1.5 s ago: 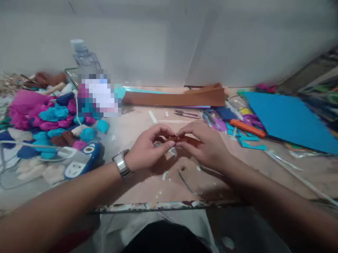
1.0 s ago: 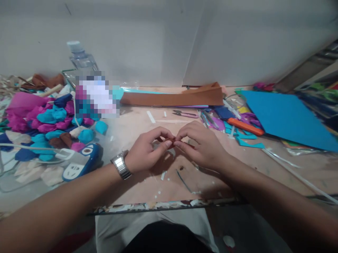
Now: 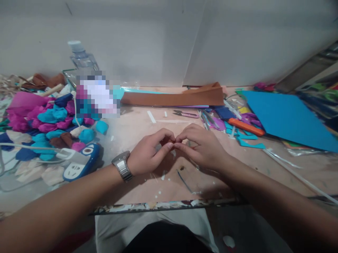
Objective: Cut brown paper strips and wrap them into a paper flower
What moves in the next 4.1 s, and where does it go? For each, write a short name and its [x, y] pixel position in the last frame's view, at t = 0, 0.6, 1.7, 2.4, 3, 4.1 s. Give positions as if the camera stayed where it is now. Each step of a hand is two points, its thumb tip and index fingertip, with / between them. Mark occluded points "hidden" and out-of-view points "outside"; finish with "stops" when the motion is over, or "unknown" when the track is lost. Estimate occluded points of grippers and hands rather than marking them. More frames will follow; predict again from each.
left hand: [174, 145]/[174, 142] [173, 146]/[176, 139] [173, 139]/[176, 133] [168, 132]/[166, 136] [172, 134]/[168, 141] [172, 139]/[171, 134]
right hand: [175, 145]/[176, 145] [174, 145]/[176, 144] [176, 141]/[178, 141] [180, 138]/[174, 131] [181, 135]/[176, 130] [178, 139]/[179, 140]

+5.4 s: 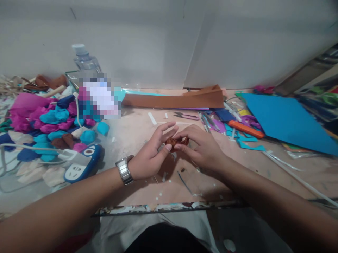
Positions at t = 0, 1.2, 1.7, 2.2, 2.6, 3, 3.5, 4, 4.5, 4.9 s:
left hand: [173, 145]/[177, 124] [179, 145]/[173, 135] [176, 145]/[172, 132] [174, 141]/[171, 135] [172, 140]/[174, 135] [177, 145]/[176, 134] [174, 142]/[176, 139] [174, 142]/[172, 139] [175, 146]/[180, 131] [176, 148]/[180, 127]
right hand: [174, 147]/[174, 141] [181, 139]/[179, 132] [177, 147]/[172, 138] [177, 146]/[177, 136] [176, 145]/[176, 136] [176, 145]/[176, 137] [177, 142]/[180, 141] [180, 142]/[179, 138] [178, 146]/[176, 141] [177, 148]/[167, 139]

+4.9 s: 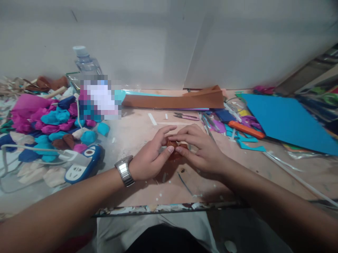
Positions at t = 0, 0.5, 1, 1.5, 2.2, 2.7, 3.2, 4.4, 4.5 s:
brown paper flower: [175, 148] [177, 152] [175, 142] [174, 139] [174, 140] [175, 143] [172, 147] [174, 148] [177, 143]
left hand: [175, 149]/[179, 127] [178, 148]/[180, 128] [180, 153]/[175, 130] [176, 147]/[172, 129] [171, 144]/[172, 133] [175, 143]/[175, 134] [171, 138]/[173, 136] [175, 139]/[172, 133] [178, 143]/[175, 134]
right hand: [176, 149]/[167, 140] [176, 151]/[168, 146] [181, 140]/[180, 131] [183, 138]/[181, 130] [180, 139]/[179, 132] [173, 152]/[172, 140] [176, 146]/[180, 146] [175, 148]/[169, 142] [175, 147]/[172, 143]

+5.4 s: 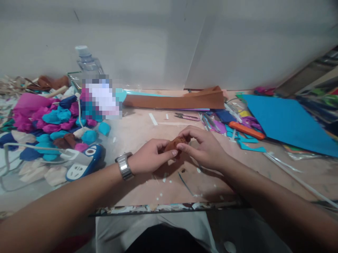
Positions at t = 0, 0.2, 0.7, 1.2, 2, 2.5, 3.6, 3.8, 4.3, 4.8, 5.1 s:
brown paper flower: [175, 145] [176, 149] [175, 152] [173, 141] [172, 144] [164, 132] stops
left hand: [181, 152]/[176, 158] [183, 155]/[178, 161] [184, 162]/[179, 170] [179, 147]/[178, 157] [178, 152]/[176, 162] [167, 137]/[166, 147] [163, 129]/[160, 140] [165, 131]/[161, 141] [164, 130]/[161, 140] [165, 134]/[161, 141] [165, 134]/[160, 142]
right hand: [176, 145]/[179, 143] [175, 148]/[177, 145] [174, 154]/[174, 151] [172, 148]/[176, 148] [173, 149]/[174, 150] [163, 137]/[163, 137] [162, 132]/[165, 135] [163, 132]/[164, 135] [163, 134]/[163, 135] [164, 134]/[165, 138] [163, 134]/[164, 139]

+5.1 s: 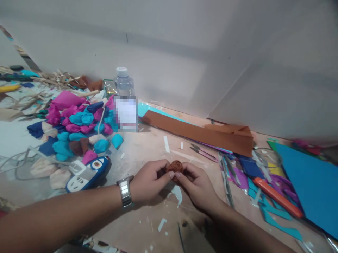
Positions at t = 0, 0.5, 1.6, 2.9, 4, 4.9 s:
brown paper flower: [175, 167] [175, 166] [174, 161] [175, 167] [177, 173] [173, 183]
left hand: [176, 173]/[169, 178] [175, 171]/[170, 177] [175, 165]/[169, 171] [175, 177]/[171, 179] [176, 174]/[172, 178] [176, 172]/[171, 177]
right hand: [175, 173]/[174, 176] [174, 172]/[172, 172] [176, 174]/[172, 173] [176, 176]/[181, 155] [174, 175]/[176, 176] [177, 178]/[175, 175]

